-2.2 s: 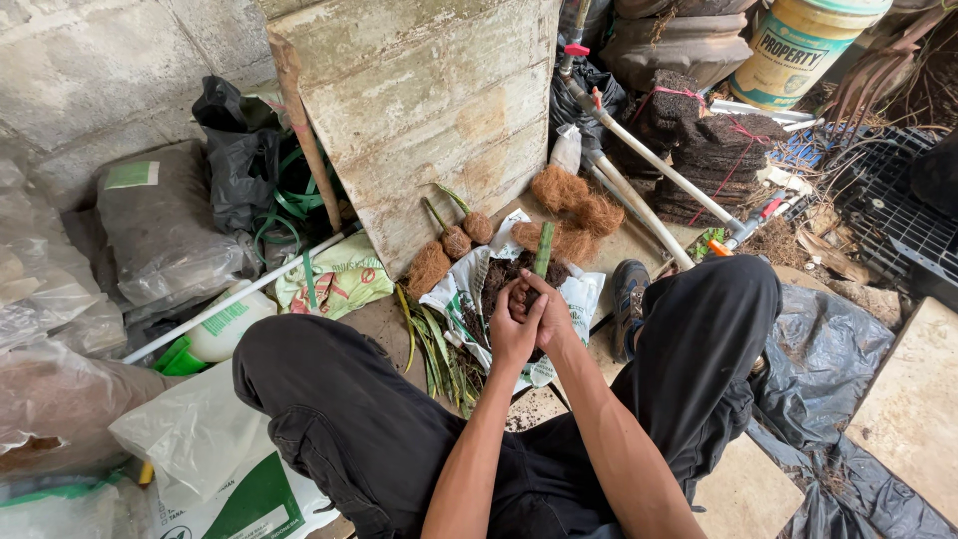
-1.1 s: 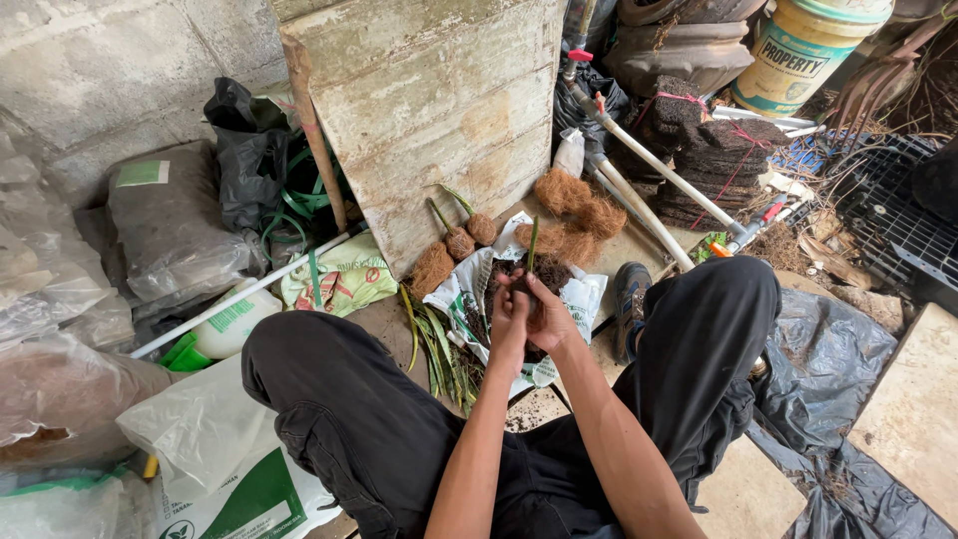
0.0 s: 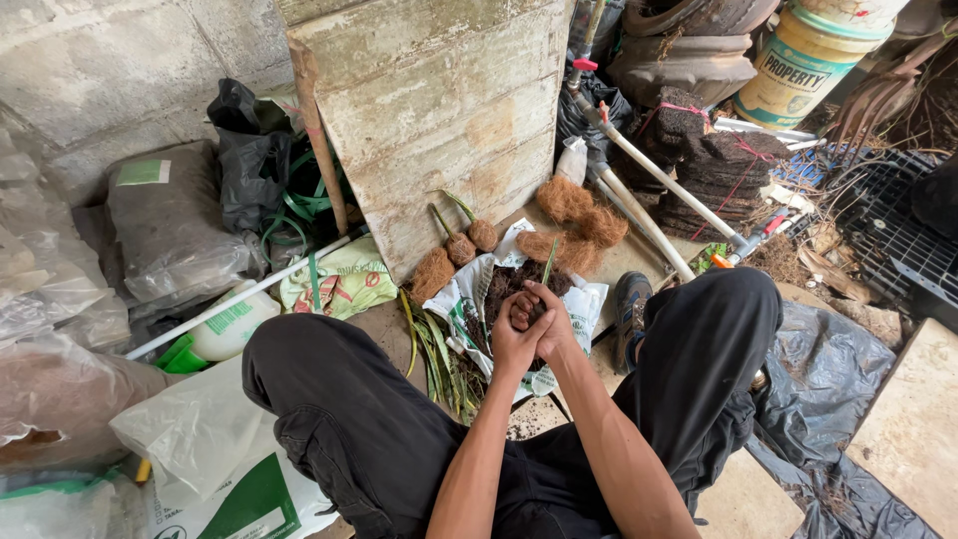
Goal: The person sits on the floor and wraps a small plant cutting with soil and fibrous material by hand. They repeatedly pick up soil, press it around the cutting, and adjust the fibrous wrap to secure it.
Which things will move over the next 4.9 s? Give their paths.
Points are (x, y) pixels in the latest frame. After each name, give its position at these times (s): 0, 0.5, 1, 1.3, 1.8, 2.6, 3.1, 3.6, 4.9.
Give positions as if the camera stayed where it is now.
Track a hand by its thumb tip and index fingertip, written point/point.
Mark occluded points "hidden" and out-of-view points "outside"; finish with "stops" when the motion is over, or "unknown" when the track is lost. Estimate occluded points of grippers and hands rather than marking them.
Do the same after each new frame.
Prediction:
soil ball with green leaf cutting: (531, 308) (524, 306) (520, 300) (529, 306) (520, 302) (521, 301) (530, 308) (509, 303) (455, 304)
left hand: (553, 315)/(528, 298) (544, 313)/(521, 286) (526, 296)/(516, 288) (531, 301)/(525, 287) (518, 296)/(515, 290) (527, 297)/(514, 286) (559, 322)/(521, 295) (530, 309)/(502, 289) (462, 289)/(455, 294)
right hand: (530, 281)/(539, 301) (528, 280)/(518, 284) (534, 285)/(521, 288) (530, 279)/(525, 293) (534, 282)/(514, 287) (535, 281)/(519, 286) (524, 282)/(531, 298) (538, 270)/(506, 278) (504, 305)/(500, 320)

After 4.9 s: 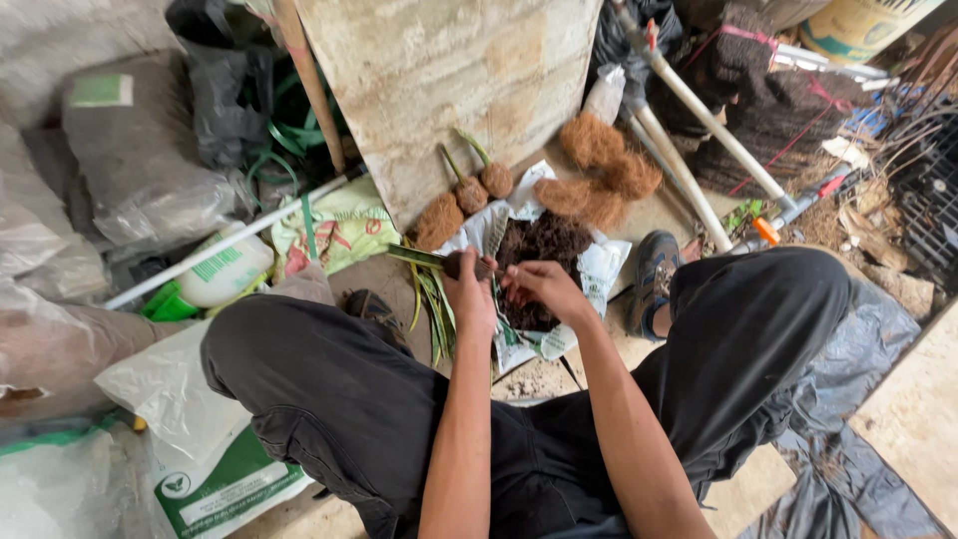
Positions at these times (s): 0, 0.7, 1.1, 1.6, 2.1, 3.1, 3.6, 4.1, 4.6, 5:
soil ball with green leaf cutting: (460, 265) (461, 288) (465, 296) (467, 292) (467, 289) (495, 268) (511, 268) (508, 266) (515, 264) (526, 262)
left hand: (468, 250)/(461, 253) (472, 278)/(462, 277) (479, 287)/(468, 288) (481, 285)/(469, 285) (481, 281)/(469, 278) (513, 269)/(502, 259) (536, 273)/(510, 256) (533, 270)/(513, 256) (534, 270)/(504, 252) (539, 275)/(515, 251)
right hand: (514, 271)/(508, 285) (522, 289)/(521, 277) (494, 288)/(510, 266) (499, 319)/(507, 311) (509, 274)/(501, 277) (560, 233)/(552, 224) (576, 252)/(579, 263) (559, 255)/(546, 232) stops

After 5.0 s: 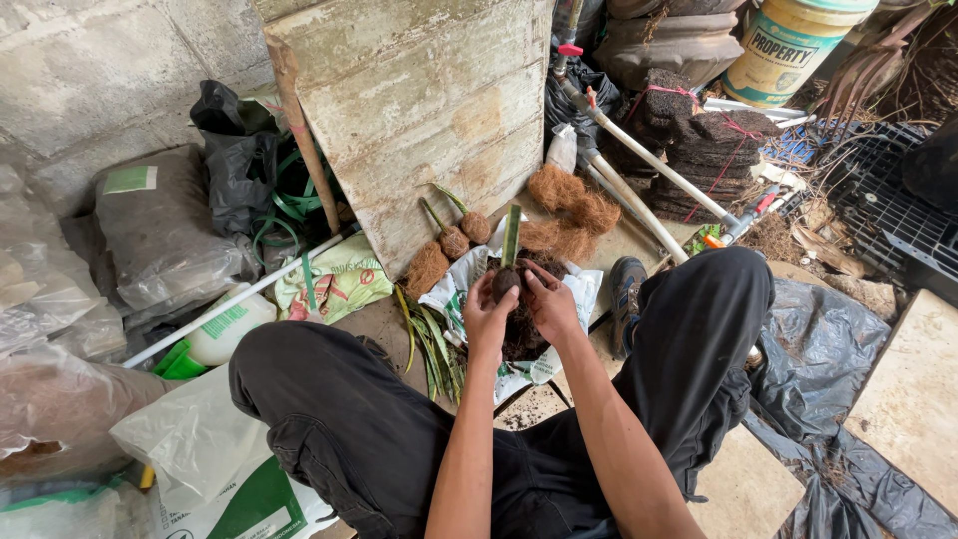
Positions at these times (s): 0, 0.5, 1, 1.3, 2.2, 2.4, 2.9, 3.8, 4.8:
soil ball with green leaf cutting: (504, 281) (519, 289) (525, 297) (528, 298) (526, 301) (526, 299) (529, 297) (526, 294) (523, 291)
left hand: (517, 290)/(495, 274) (526, 292)/(514, 279) (543, 298)/(510, 293) (551, 298)/(515, 286) (544, 300)/(518, 283) (541, 300)/(518, 287) (542, 301)/(518, 286) (541, 293)/(518, 281) (531, 291)/(512, 279)
right hand: (531, 274)/(526, 263) (552, 264)/(526, 259) (539, 264)/(529, 270) (531, 268)/(529, 277) (522, 272)/(524, 286) (521, 274)/(522, 285) (529, 273)/(511, 268) (540, 270)/(525, 276) (531, 270)/(514, 281)

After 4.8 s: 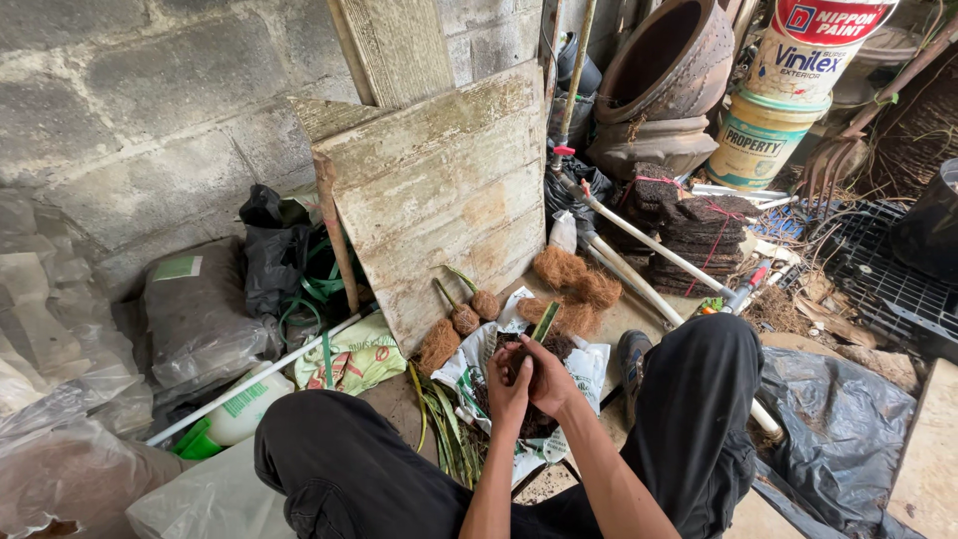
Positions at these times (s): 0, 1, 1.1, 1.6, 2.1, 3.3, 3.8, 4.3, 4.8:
left hand: (529, 360)/(511, 350) (546, 375)/(533, 356) (546, 374)/(535, 360) (540, 371)/(506, 350) (506, 352)/(517, 355) (517, 355)/(521, 356) (537, 368)/(509, 335) (553, 376)/(520, 339) (533, 363)/(519, 346)

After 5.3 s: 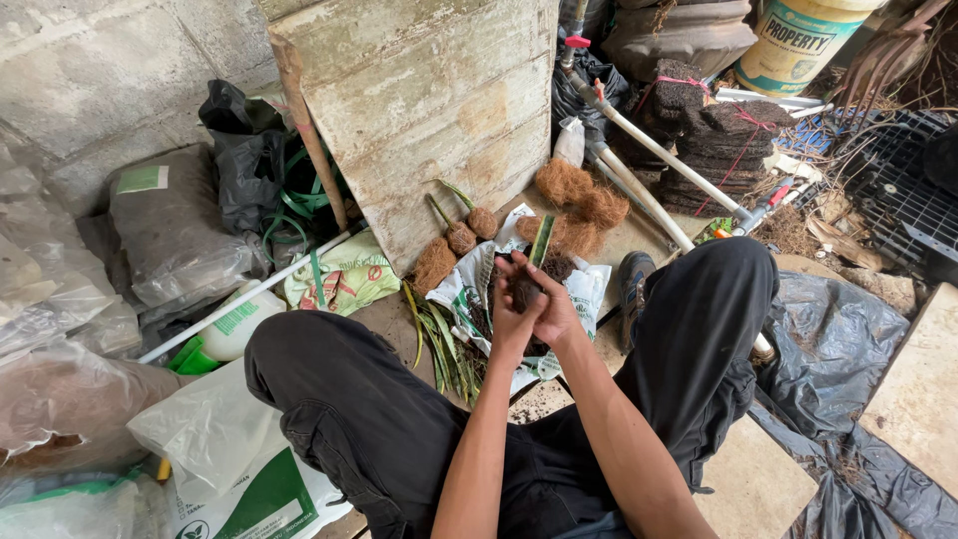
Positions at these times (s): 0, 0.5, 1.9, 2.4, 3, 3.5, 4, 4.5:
left hand: (540, 299)/(519, 270) (556, 300)/(519, 272) (547, 296)/(515, 272) (547, 298)/(517, 271) (557, 301)/(527, 276) (562, 309)/(522, 266) (526, 291)/(512, 268) (560, 312)/(536, 283)
right hand: (529, 265)/(517, 259) (530, 271)/(514, 267) (532, 265)/(507, 255) (530, 269)/(506, 257) (532, 259)/(536, 279) (536, 263)/(524, 272) (534, 272)/(525, 265) (538, 268)/(539, 285)

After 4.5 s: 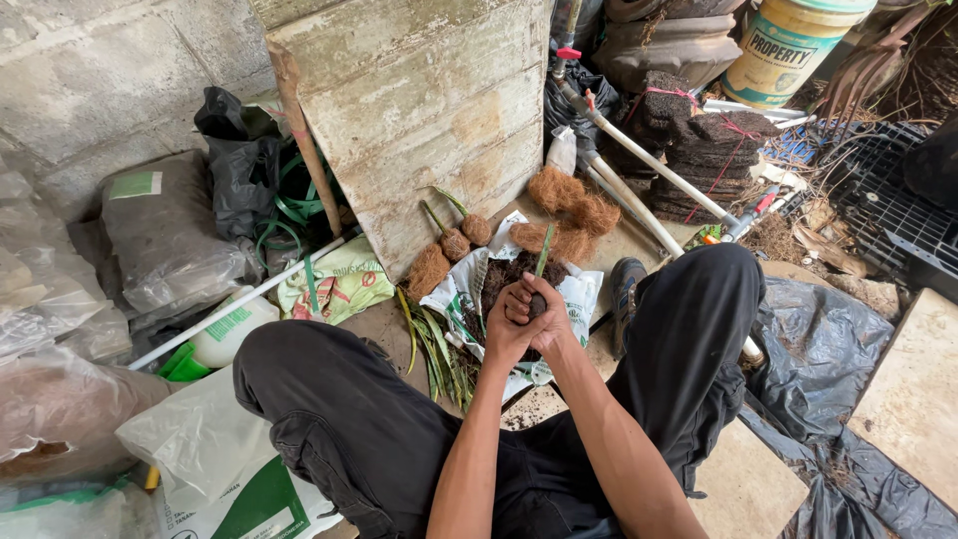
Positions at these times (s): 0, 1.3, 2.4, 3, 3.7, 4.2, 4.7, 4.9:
soil ball with green leaf cutting: (533, 301) (505, 287) (508, 299) (523, 305) (497, 299) (463, 309) (462, 317) (464, 320)
left hand: (553, 316)/(530, 288) (479, 283)/(502, 277) (485, 285)/(501, 281) (493, 288)/(505, 284) (513, 290)/(500, 285) (463, 296)/(458, 298) (469, 306)/(467, 312) (469, 306)/(466, 311)
right hand: (531, 273)/(532, 290) (522, 271)/(500, 261) (515, 275)/(498, 278) (514, 276)/(511, 283) (537, 262)/(502, 271) (519, 318)/(518, 318) (506, 340)/(499, 322) (507, 351)/(504, 346)

